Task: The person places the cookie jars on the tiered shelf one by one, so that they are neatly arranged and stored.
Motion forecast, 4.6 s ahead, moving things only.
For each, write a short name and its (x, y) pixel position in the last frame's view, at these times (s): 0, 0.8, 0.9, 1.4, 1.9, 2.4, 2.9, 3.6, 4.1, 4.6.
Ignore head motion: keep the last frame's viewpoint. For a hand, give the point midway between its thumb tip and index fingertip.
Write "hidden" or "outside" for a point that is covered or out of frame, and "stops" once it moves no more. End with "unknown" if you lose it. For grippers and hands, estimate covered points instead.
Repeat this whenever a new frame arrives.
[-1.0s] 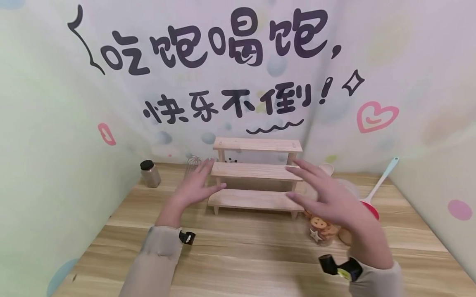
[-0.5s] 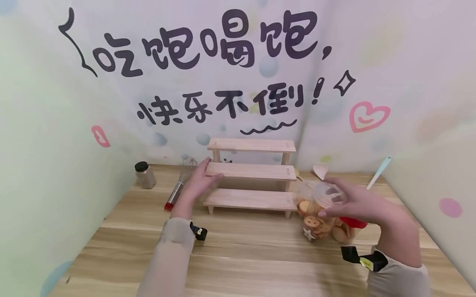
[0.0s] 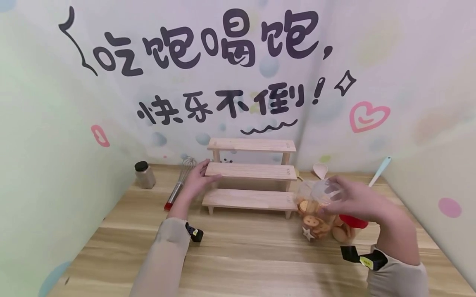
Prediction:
tall clear cookie jar: (321, 210) (319, 199) (319, 199) (310, 191) (302, 169) (288, 157) (247, 134) (229, 134) (235, 131) (238, 123)
right hand: (321, 196) (324, 186) (324, 185) (316, 175) (315, 161) (304, 150) (262, 129) (239, 135) (240, 136) (240, 140)

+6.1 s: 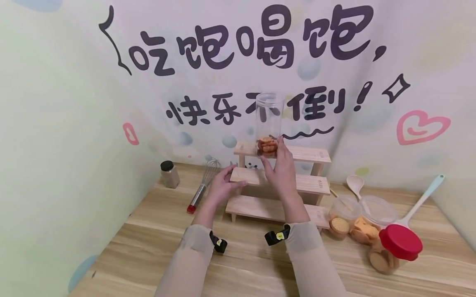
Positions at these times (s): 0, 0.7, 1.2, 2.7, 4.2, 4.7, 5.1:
right hand: (271, 147) (270, 148) (270, 148) (312, 177) (395, 239) (390, 244) (393, 246)

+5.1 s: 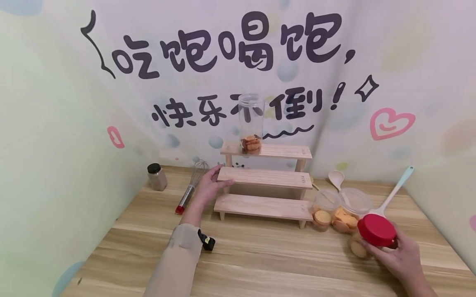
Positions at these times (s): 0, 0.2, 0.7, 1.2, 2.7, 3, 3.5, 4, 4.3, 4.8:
red-lidded cookie jar: (370, 237) (372, 236) (374, 236) (374, 236) (344, 170) (338, 170) (313, 152) (296, 147) stops
right hand: (370, 233) (372, 232) (373, 232) (373, 233) (343, 162) (334, 161) (311, 144) (293, 140) (291, 140) (290, 143)

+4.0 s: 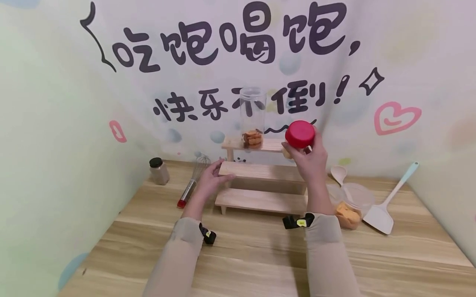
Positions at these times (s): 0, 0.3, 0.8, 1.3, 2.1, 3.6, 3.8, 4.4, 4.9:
red-lidded cookie jar: (297, 141) (296, 140) (296, 141) (294, 138) (294, 135) (289, 132) stops
right hand: (295, 134) (293, 134) (291, 137) (292, 137) (289, 140) stops

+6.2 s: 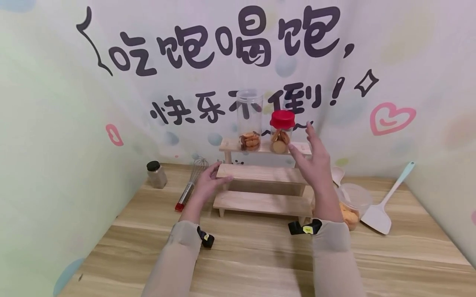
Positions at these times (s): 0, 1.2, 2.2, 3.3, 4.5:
right hand: (297, 135) (345, 175) (351, 203) (349, 204) (355, 205)

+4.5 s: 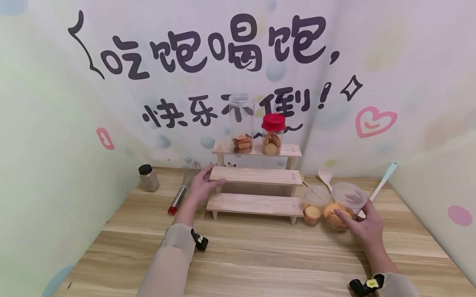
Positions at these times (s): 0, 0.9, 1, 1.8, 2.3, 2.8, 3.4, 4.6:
wide clear jar of orange cookies: (344, 206) (355, 197) (356, 190) (341, 168) (337, 167) (312, 167) (251, 157) (250, 167)
right hand: (344, 203) (355, 193) (356, 186) (342, 163) (338, 163) (312, 159) (252, 150) (248, 158)

